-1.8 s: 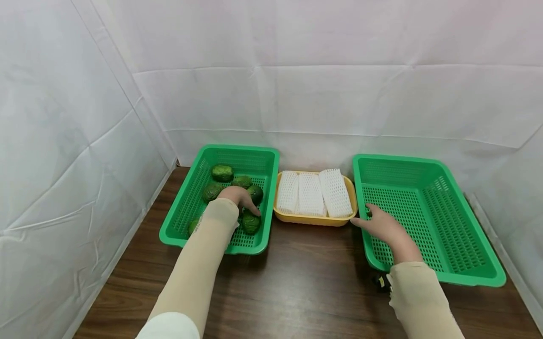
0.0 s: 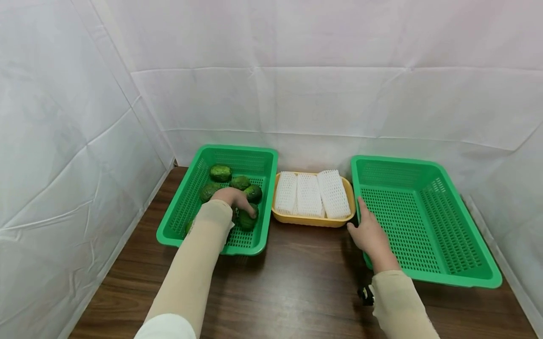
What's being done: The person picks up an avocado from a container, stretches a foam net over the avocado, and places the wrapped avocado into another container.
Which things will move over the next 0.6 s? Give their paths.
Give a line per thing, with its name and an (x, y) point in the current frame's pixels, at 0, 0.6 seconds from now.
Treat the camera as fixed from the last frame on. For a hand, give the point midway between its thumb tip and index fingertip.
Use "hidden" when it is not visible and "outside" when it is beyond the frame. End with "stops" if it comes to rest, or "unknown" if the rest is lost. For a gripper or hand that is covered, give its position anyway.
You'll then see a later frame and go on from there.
green avocado: (246, 219) (247, 198)

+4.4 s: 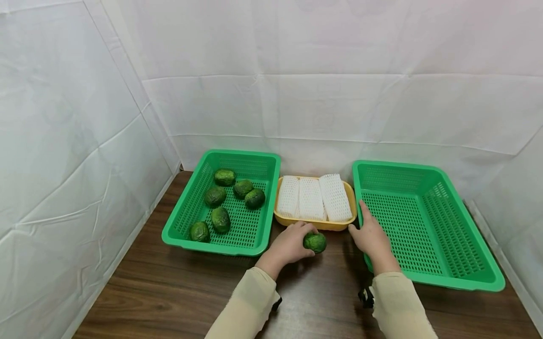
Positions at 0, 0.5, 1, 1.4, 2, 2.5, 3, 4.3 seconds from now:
left hand: (317, 241) (316, 242) (315, 242) (315, 242) (315, 247) (316, 248) (310, 231) (302, 225)
right hand: (356, 210) (356, 210) (355, 210) (355, 210) (356, 210) (355, 210) (346, 201) (336, 198)

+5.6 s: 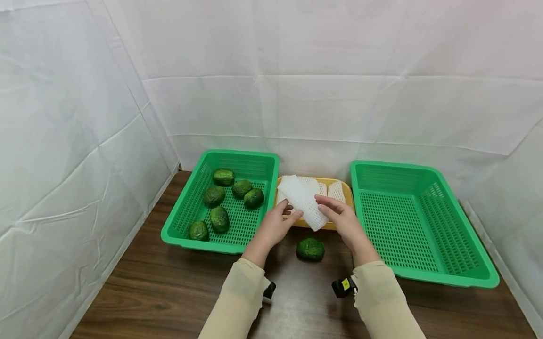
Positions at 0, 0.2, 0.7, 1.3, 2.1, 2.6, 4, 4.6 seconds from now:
green avocado: (311, 250) (311, 250) (311, 250) (311, 250) (311, 250) (310, 248) (327, 201) (334, 185)
white foam net sleeve: (304, 202) (305, 203) (307, 206) (308, 207) (300, 208) (298, 209) (300, 211) (303, 215)
right hand: (317, 200) (315, 201) (321, 201) (317, 204) (316, 211) (311, 233) (329, 194) (343, 178)

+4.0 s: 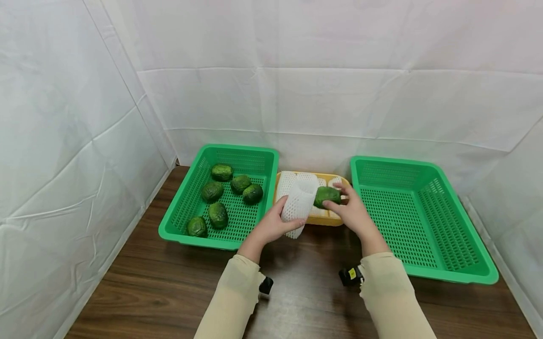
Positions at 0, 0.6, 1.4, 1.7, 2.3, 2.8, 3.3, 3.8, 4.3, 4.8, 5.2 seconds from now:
green avocado: (327, 198) (334, 182) (326, 189) (320, 193) (310, 197) (305, 202) (300, 205) (297, 207) (295, 208) (293, 204) (293, 202)
left hand: (303, 207) (306, 209) (307, 209) (306, 207) (304, 206) (302, 203) (302, 204) (303, 204) (301, 203) (294, 197) (286, 192)
right hand: (329, 191) (343, 175) (335, 184) (330, 186) (324, 188) (321, 188) (318, 191) (313, 195) (309, 198) (313, 190) (298, 200)

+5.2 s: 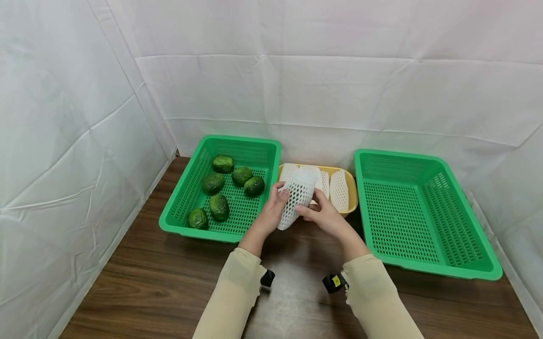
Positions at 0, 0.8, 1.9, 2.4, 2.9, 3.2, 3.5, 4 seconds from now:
green avocado: (295, 196) (306, 198) (385, 171) (372, 183) stops
white foam net sleeve: (295, 199) (306, 200) (385, 171) (372, 183) stops
left hand: (289, 186) (296, 190) (297, 193) stops
right hand: (301, 194) (308, 191) (385, 171) (377, 184) stops

